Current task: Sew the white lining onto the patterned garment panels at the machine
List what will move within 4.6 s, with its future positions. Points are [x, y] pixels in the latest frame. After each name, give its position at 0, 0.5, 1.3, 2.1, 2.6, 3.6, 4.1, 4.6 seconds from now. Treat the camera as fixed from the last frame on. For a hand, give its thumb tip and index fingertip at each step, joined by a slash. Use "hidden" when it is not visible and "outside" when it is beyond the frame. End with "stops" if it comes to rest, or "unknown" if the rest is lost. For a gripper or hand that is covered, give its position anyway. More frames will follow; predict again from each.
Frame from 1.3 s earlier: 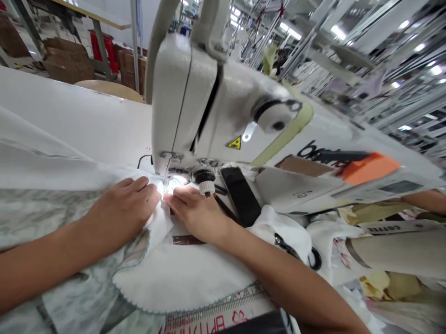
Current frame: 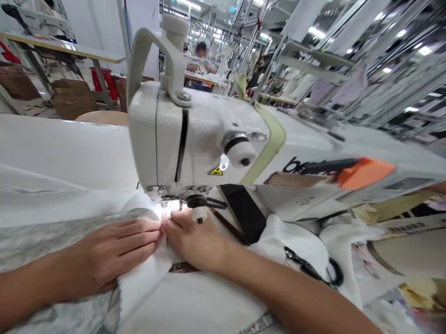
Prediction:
white lining strip with scalloped trim: [188, 302] [188, 305] [174, 283] [194, 296] [202, 314] [159, 325] [138, 326] outside
pale green leopard-print garment: [49, 241] [12, 252] outside hidden outside outside outside outside
left hand: [142, 262]/[162, 250] [137, 260]/[162, 252] [135, 252]/[153, 243] outside/[107, 245] [46, 332]/outside [128, 279]/[147, 241] [141, 231]/[156, 207] [129, 276]/[161, 245]
right hand: [173, 227]/[170, 227] [169, 216]/[170, 220] [181, 282]/[187, 271] unknown

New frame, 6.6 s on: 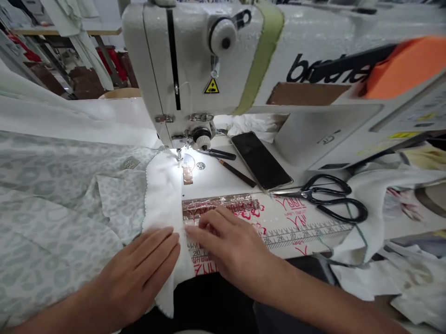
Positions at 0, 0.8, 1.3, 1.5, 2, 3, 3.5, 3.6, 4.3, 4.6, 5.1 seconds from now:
white lining strip with scalloped trim: [165, 212] [167, 201] [173, 228] [171, 201] [173, 204] [168, 193] [173, 209] [174, 208] [172, 195] [171, 208] [169, 215]
pale green leopard-print garment: [70, 213] [67, 207] [62, 185] [67, 174] [92, 172] [85, 168] [86, 174] [90, 172] [100, 148] [102, 158] [86, 160]
left hand: [162, 262]/[184, 248] [163, 250]/[184, 237] [169, 199]/[181, 200] [169, 186]/[176, 190] [164, 195]/[184, 187] [160, 184]/[174, 162] [170, 193]/[184, 187] [171, 197]/[186, 188] [171, 188]/[184, 175] [165, 186]/[175, 189] [172, 190]/[177, 193]
right hand: [207, 239]/[194, 239] [194, 247]/[189, 241] [190, 236]/[197, 237] [185, 228]/[186, 229] [192, 228]/[180, 225] [194, 226]/[180, 225] [189, 231]/[181, 230] [189, 242]/[181, 233] [189, 208]/[192, 211] [191, 213]/[189, 211] [191, 215]/[186, 210]

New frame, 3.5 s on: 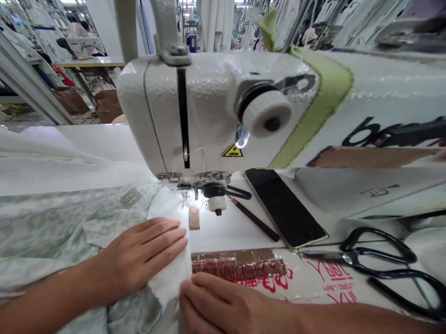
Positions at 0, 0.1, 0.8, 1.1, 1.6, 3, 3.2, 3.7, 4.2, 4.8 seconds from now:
white lining strip with scalloped trim: [171, 278] [173, 274] [171, 257] [168, 280] [164, 294] [165, 269] [166, 265] [164, 241] [172, 286] [175, 292]
pale green leopard-print garment: [66, 232] [72, 227] [90, 195] [90, 208] [67, 216] [73, 213] [71, 211] [93, 187] [79, 213] [81, 216]
left hand: [168, 258]/[187, 243] [169, 262]/[190, 244] [170, 251]/[187, 227] [162, 250]/[175, 246] [171, 258]/[178, 255] [158, 227]/[176, 206] [158, 236]/[181, 222] [161, 212]/[179, 210] [170, 254]/[181, 257] [166, 266]/[181, 257]
right hand: [190, 319]/[178, 309] outside/[178, 317] [191, 281]/[195, 280] [193, 288]/[192, 279] [193, 293]/[187, 276] [190, 288]/[188, 275] [192, 286]/[193, 278] [189, 253]/[184, 237] [194, 233]/[184, 218] [196, 230]/[186, 221]

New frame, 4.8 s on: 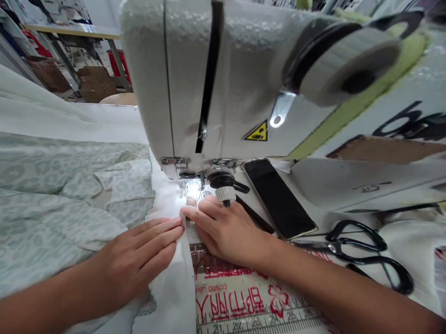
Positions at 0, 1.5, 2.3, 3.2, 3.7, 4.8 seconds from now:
white lining strip with scalloped trim: [174, 283] [166, 238] outside outside outside [164, 239]
pale green leopard-print garment: [66, 204] [11, 288] outside outside [5, 243] [69, 201]

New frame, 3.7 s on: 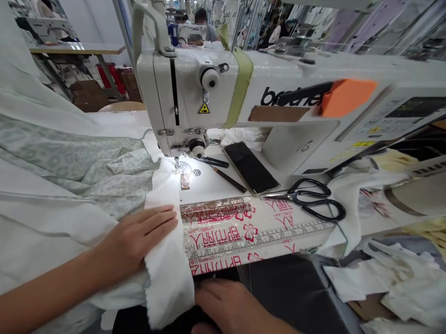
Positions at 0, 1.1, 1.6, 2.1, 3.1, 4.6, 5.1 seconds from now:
white lining strip with scalloped trim: [167, 255] [167, 197] [166, 200] [154, 231] [163, 232] [167, 197] [169, 204]
pale green leopard-print garment: [73, 190] [103, 169] [99, 171] [112, 167] [114, 169] [97, 169] [112, 148]
left hand: [161, 234]/[182, 223] [152, 229]/[177, 220] [162, 233]/[181, 225] [143, 222]/[162, 213] [151, 217]/[170, 218] [171, 226]/[184, 224] [164, 193]/[180, 194]
right hand: [190, 328]/[190, 315] [189, 199]/[185, 201] [190, 193]/[180, 190] [176, 204]/[180, 201] [178, 202]/[178, 210] [186, 197]/[184, 197] [185, 174]/[179, 177]

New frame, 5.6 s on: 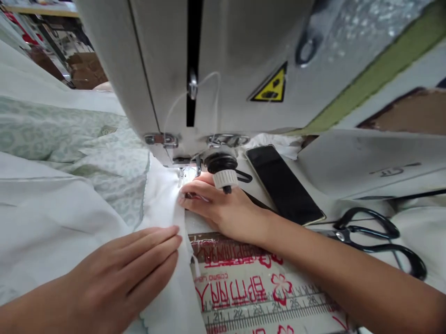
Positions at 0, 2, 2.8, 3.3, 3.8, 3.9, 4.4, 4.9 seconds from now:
white lining strip with scalloped trim: [171, 274] [179, 333] [154, 268] [157, 307] [153, 283] [161, 309] [171, 307] [147, 305]
pale green leopard-print garment: [73, 172] outside outside outside outside outside [22, 207] [53, 189]
left hand: [144, 275]/[181, 259] outside [117, 214]/[153, 183] [149, 260]/[170, 244] [140, 267]/[164, 252] [140, 266]/[165, 253] [149, 305]/[177, 272] unknown
right hand: [193, 202]/[182, 203] [160, 252]/[149, 248] outside unknown

